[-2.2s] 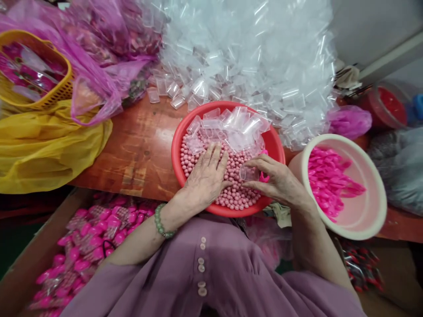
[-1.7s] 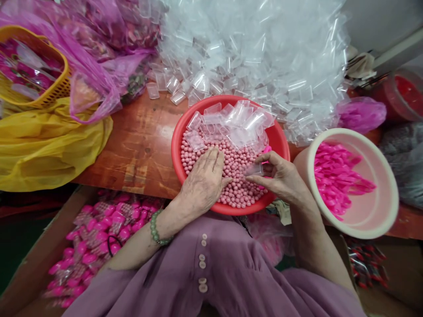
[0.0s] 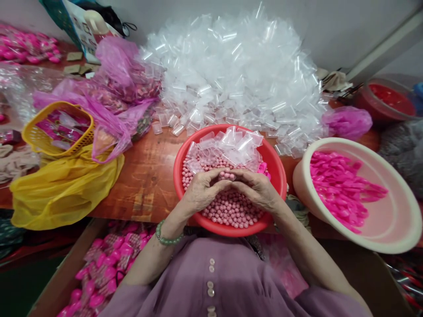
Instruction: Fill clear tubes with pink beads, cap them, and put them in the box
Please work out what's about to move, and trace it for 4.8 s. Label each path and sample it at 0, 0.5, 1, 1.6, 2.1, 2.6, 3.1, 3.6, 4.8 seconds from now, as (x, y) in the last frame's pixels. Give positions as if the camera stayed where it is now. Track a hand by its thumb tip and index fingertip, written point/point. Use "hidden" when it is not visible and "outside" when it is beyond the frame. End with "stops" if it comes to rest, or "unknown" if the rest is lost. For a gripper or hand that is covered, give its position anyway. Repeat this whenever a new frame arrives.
clear plastic tube: (227, 176) (223, 177) (217, 180) (217, 181) (216, 180) (217, 182) (215, 183) (221, 184) (224, 187)
pink cap: hidden hidden hidden hidden hidden hidden (261, 184) (263, 176) (246, 174)
left hand: (231, 182)/(235, 175) (228, 181)/(228, 183) (226, 192)/(232, 178) (227, 193)/(232, 179) (227, 192)/(231, 179) (227, 195)/(231, 180) (222, 182)/(220, 182) (235, 190)/(227, 185) (235, 199)/(235, 184)
right hand: (231, 183)/(222, 174) (226, 184)/(232, 182) (219, 185)/(218, 174) (216, 187)/(219, 176) (215, 187)/(223, 178) (220, 191)/(224, 178) (255, 174)/(257, 174) (260, 181)/(262, 173) (245, 178)/(247, 167)

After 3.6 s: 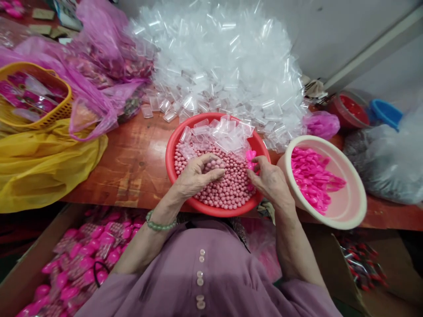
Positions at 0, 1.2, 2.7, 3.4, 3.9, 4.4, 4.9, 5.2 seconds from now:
pink cap: (252, 164) (240, 156) (225, 158) (226, 156) (215, 155) (214, 156) (211, 157) (211, 158)
left hand: (229, 170)/(221, 167) (230, 177)/(229, 166) (220, 177)/(227, 168) (218, 175)/(223, 170) (219, 175)/(221, 168) (222, 175)/(223, 169) (217, 173)/(220, 170) (218, 173)/(220, 172)
right hand: (249, 168)/(252, 162) (239, 160)/(240, 151) (229, 160)/(222, 155) (231, 162)/(225, 154) (218, 158)/(218, 152) (217, 159)/(217, 153) (207, 179)/(212, 149) (208, 180)/(211, 150)

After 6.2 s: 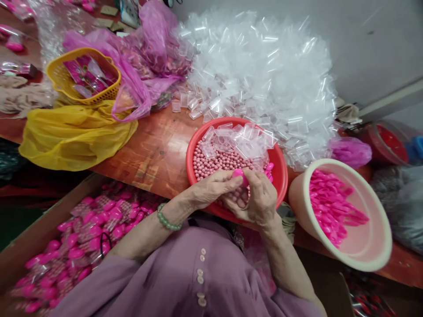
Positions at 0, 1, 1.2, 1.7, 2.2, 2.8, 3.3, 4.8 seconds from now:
clear plastic tube: hidden (204, 149) (208, 152) (247, 178) (232, 172) (233, 164) (231, 158) (233, 166)
left hand: (248, 181)/(246, 191) (89, 214)/(89, 215) (110, 196)/(109, 187) (231, 182)/(212, 155) (230, 174)/(219, 154) (234, 169)/(237, 163) (237, 163)/(231, 160) (237, 176)/(235, 172)
right hand: (224, 194)/(239, 170) (201, 154)/(207, 145) (201, 158)/(207, 156) (244, 181)/(247, 180) (230, 177)/(228, 177) (228, 172)/(223, 170) (237, 171)/(240, 151) (229, 174)/(240, 175)

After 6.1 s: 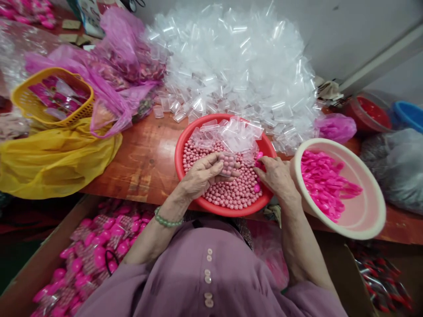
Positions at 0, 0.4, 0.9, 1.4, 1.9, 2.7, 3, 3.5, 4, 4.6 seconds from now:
clear plastic tube: (227, 165) (223, 165) (215, 164) (215, 166) (213, 166) (214, 167) (214, 167) (219, 169) (217, 171) (213, 169)
pink cap: (258, 162) (263, 164) (232, 172) (234, 169) (231, 169) (232, 171) (229, 165) (228, 156) (221, 163) (218, 160)
left hand: (229, 164)/(232, 161) (219, 153)/(233, 159) (230, 166)/(227, 162) (234, 171)/(226, 170) (231, 169)/(223, 170) (231, 174)/(224, 169) (233, 172)/(225, 168) (233, 176)/(227, 172) (233, 177)/(229, 176) (228, 171)/(217, 179)
right hand: (254, 167)/(256, 165) (261, 167)/(263, 172) (237, 181)/(234, 167) (237, 173)/(237, 163) (226, 175)/(226, 164) (227, 175)/(236, 162) (230, 166)/(229, 159) (227, 156)/(230, 149) (224, 164)/(221, 161) (210, 183)/(213, 155)

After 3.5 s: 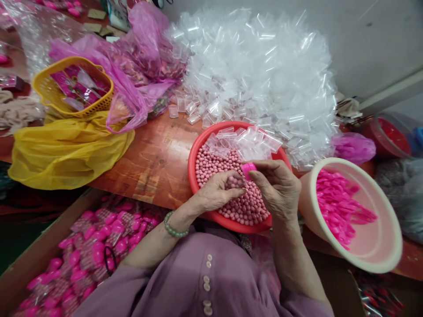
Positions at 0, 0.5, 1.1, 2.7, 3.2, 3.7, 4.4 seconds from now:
clear plastic tube: (236, 181) (234, 184) (231, 183) (224, 216) hidden hidden hidden
pink cap: (249, 170) (240, 176) (238, 174) (220, 202) hidden hidden hidden
clear plastic tube: hidden hidden hidden hidden (244, 154) (243, 162) (243, 163)
left hand: (252, 192)/(244, 186) (253, 195)/(246, 191) (250, 189)/(233, 192) (219, 196)/(226, 192) unknown
right hand: (248, 171)/(251, 163) (243, 178)/(240, 174) (227, 197)/(233, 167) (217, 216)/(217, 194) (242, 157)/(245, 150) (239, 170)/(235, 173) (238, 166)/(240, 156)

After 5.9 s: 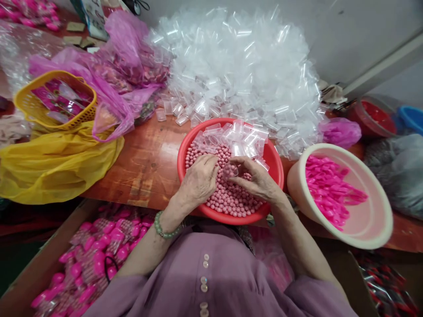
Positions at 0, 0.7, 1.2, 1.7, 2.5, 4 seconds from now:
clear plastic tube: (229, 173) (229, 173) (222, 170) (225, 171) (226, 171) (221, 167)
clear plastic tube: (262, 164) (262, 164) (262, 164) (263, 164) (264, 164) (239, 166)
left hand: (216, 167)/(222, 161) (237, 180)/(235, 172) (228, 186)/(230, 161) (229, 182)/(236, 165) (233, 175)/(232, 170) (229, 178)/(230, 160)
right hand: (230, 178)/(229, 162) (236, 179)/(234, 181) (235, 179)/(230, 181) (238, 162)/(238, 160) (269, 158)/(266, 158) (245, 159)/(246, 158)

